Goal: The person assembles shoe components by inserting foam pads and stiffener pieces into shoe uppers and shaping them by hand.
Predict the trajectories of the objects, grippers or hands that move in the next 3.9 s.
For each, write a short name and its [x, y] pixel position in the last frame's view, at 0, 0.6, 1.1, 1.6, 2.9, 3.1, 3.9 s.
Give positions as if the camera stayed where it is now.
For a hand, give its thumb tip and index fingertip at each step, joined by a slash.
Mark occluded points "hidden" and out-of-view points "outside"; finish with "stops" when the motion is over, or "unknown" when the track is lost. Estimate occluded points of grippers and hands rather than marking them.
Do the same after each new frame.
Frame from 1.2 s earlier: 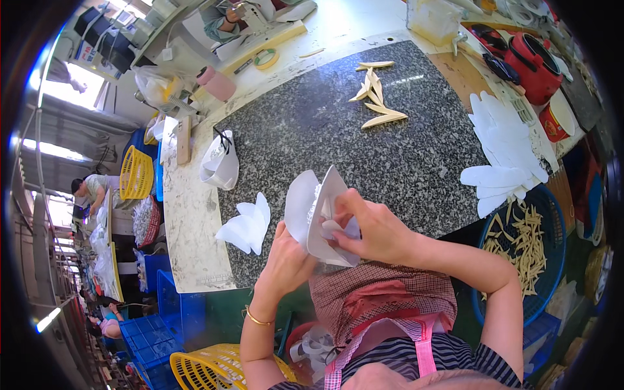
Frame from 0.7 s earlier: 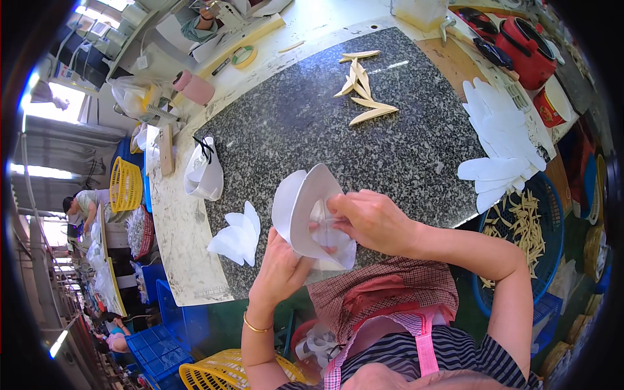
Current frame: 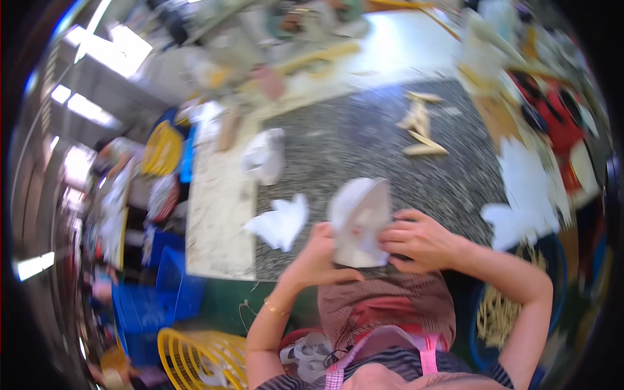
white shoe upper: [359, 222] [380, 230] [391, 227] [405, 220] [362, 214] [363, 214] [353, 247]
tan tapered foam pad: [424, 140] [424, 140] [424, 140] [424, 140] [433, 144] [436, 144] [364, 258]
left hand: [364, 276]/[366, 247] [390, 273]/[374, 221] [407, 279]/[377, 219] [394, 273]/[388, 233] [363, 254]/[353, 241] [362, 255]/[352, 241] [349, 274]/[351, 253]
right hand: [398, 264]/[392, 249] [406, 255]/[401, 228] [416, 248]/[417, 223] [425, 255]/[422, 247] [444, 147]/[446, 144] [445, 147]/[445, 140] [370, 250]/[359, 234]

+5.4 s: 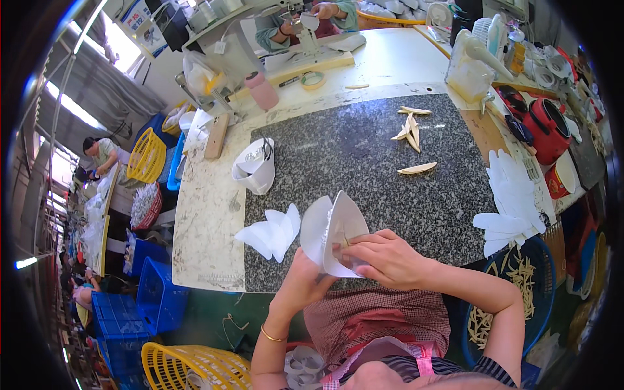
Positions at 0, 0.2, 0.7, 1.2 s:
white shoe upper: [332, 234] [331, 264] [326, 274] [317, 273]
tan tapered foam pad: [347, 244] [342, 258] [347, 263] [344, 263]
left hand: [337, 278]/[339, 262] [334, 288]/[335, 275] stops
right hand: [358, 268]/[347, 251] [360, 290]/[343, 264] [363, 290]/[347, 270] [354, 282]/[342, 276]

